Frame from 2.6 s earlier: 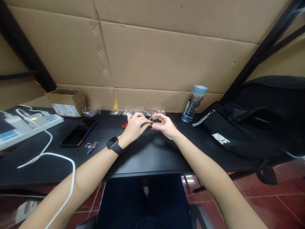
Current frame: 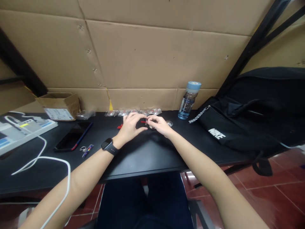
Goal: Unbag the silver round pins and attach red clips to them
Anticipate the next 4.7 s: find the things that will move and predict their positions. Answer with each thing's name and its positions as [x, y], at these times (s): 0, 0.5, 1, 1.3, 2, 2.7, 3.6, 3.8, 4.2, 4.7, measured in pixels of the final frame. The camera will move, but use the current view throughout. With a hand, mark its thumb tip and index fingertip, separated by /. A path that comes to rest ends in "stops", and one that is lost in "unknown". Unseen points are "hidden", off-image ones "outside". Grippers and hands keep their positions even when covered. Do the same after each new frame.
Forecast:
silver round pin: [146, 122] [146, 124] [144, 124] [142, 128] [144, 132] hidden hidden hidden hidden [151, 128]
silver round pin: [152, 127] [152, 127] [152, 127] [152, 127] [152, 127] [149, 123] [146, 127] stops
red clip: [143, 123] [145, 123] [147, 125] [146, 128] [145, 130] [144, 126] [145, 127] [145, 128] [148, 129] [145, 128]
left hand: [147, 128]/[147, 118] [146, 128]/[149, 120] [145, 130]/[148, 122] [144, 131]/[146, 128] [145, 130]/[145, 131] [144, 125]/[145, 126] [145, 127]/[145, 127] [145, 128]/[145, 128] [144, 128]/[144, 128] [138, 123]/[139, 124]
right hand: [147, 121]/[147, 124] [148, 124]/[148, 126] [151, 124]/[151, 125] [150, 127]/[149, 128] [155, 124]/[153, 123] [152, 121]/[151, 122] [148, 127]/[149, 126] [149, 130]/[148, 127] [147, 134]/[145, 125] [147, 132]/[146, 124]

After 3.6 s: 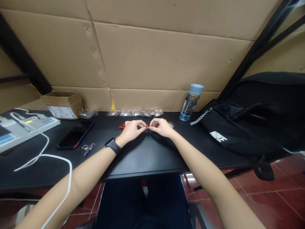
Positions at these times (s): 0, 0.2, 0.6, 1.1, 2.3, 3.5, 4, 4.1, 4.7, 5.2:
silver round pin: hidden hidden hidden [152, 128] [151, 128] [163, 120] [161, 122] [160, 123] [160, 126] [160, 127]
silver round pin: [148, 128] [147, 129] [147, 129] [148, 128] [147, 127] [159, 121] [156, 122] [155, 124] [155, 129] [155, 129]
red clip: [146, 128] [146, 129] [149, 130] [146, 129] [145, 128] [161, 121] [159, 123] [158, 125] [156, 127] [156, 128]
clear plastic bag: [87, 114] [87, 114] [87, 114] [87, 114] [80, 97] [150, 123] [147, 125] stops
left hand: [146, 127]/[146, 128] [146, 129]/[146, 129] [146, 128]/[145, 129] [140, 123]/[140, 125] [89, 104]/[83, 92] [149, 137]/[152, 131] [149, 138]/[153, 133] [149, 138]/[153, 133] [148, 139]/[151, 132] [147, 141]/[152, 135]
right hand: [149, 128]/[150, 127] [150, 131]/[149, 128] [148, 135]/[146, 126] [148, 133]/[148, 125] [147, 132]/[146, 123] [159, 125]/[156, 120] [157, 127]/[154, 122] [157, 128]/[154, 124] [157, 133]/[154, 129] [156, 134]/[154, 130]

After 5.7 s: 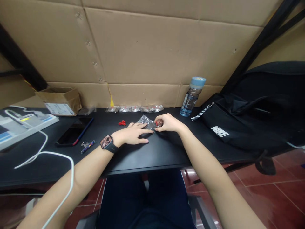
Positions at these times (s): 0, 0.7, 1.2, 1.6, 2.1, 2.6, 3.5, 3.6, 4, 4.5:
silver round pin: [157, 124] [155, 123] [152, 125] [151, 126] [150, 125] [150, 127] [149, 126] stops
red clip: [158, 123] [154, 122] [152, 124] [152, 125] [152, 124] [152, 125] [151, 126] [151, 125] [150, 125] hidden
right hand: [156, 130]/[155, 126] [154, 130]/[153, 124] [155, 130]/[153, 124] [154, 129]/[153, 125] [154, 126]/[150, 124] stops

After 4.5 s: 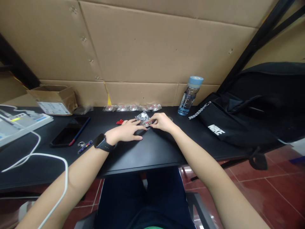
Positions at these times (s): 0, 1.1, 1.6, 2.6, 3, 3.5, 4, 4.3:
clear plastic bag: [143, 118] [141, 118] [141, 118] [141, 121] [144, 120] [144, 121] [145, 124] [145, 124]
left hand: [142, 139]/[147, 130] [142, 138]/[148, 129] [143, 139]/[148, 130] [138, 124]/[142, 117] [138, 121]/[139, 116] [137, 122]/[141, 118] [141, 126]/[143, 125] [142, 127]/[144, 124]
right hand: [151, 126]/[148, 123] [148, 125]/[148, 121] [145, 120]/[146, 117] [147, 122]/[146, 121] [150, 120]/[148, 121] [151, 121]/[151, 121] [150, 128]/[145, 121] [147, 125]/[144, 119]

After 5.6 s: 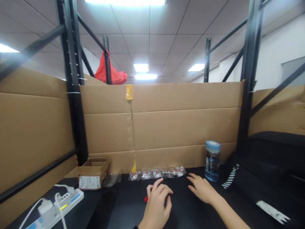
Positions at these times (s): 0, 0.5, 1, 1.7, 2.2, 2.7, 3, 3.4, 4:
silver round pin: hidden hidden [200, 188] [199, 188] [196, 185] [177, 189] [178, 192] stops
red clip: hidden hidden hidden [149, 197] [160, 192] [171, 194] [172, 197] stops
left hand: [168, 198]/[174, 194] [147, 181]/[150, 179] [141, 185]/[143, 181] [147, 195]/[149, 196] [158, 189]/[157, 190] [170, 194]/[169, 195] [171, 199]/[171, 200] stops
right hand: [190, 184]/[184, 177] [198, 191]/[191, 187] [200, 193]/[195, 189] [202, 195]/[197, 187] [198, 195]/[192, 181] [179, 201]/[174, 186] [181, 206]/[176, 190] [180, 206]/[176, 190] [178, 208]/[176, 195]

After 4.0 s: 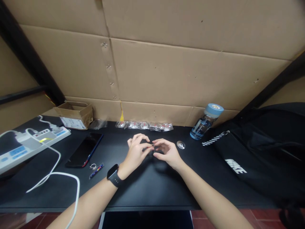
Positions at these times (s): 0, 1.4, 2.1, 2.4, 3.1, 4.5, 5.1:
right hand: [154, 156]/[155, 146] [153, 150]/[156, 144] [155, 149]/[156, 143] [153, 153]/[156, 144] stops

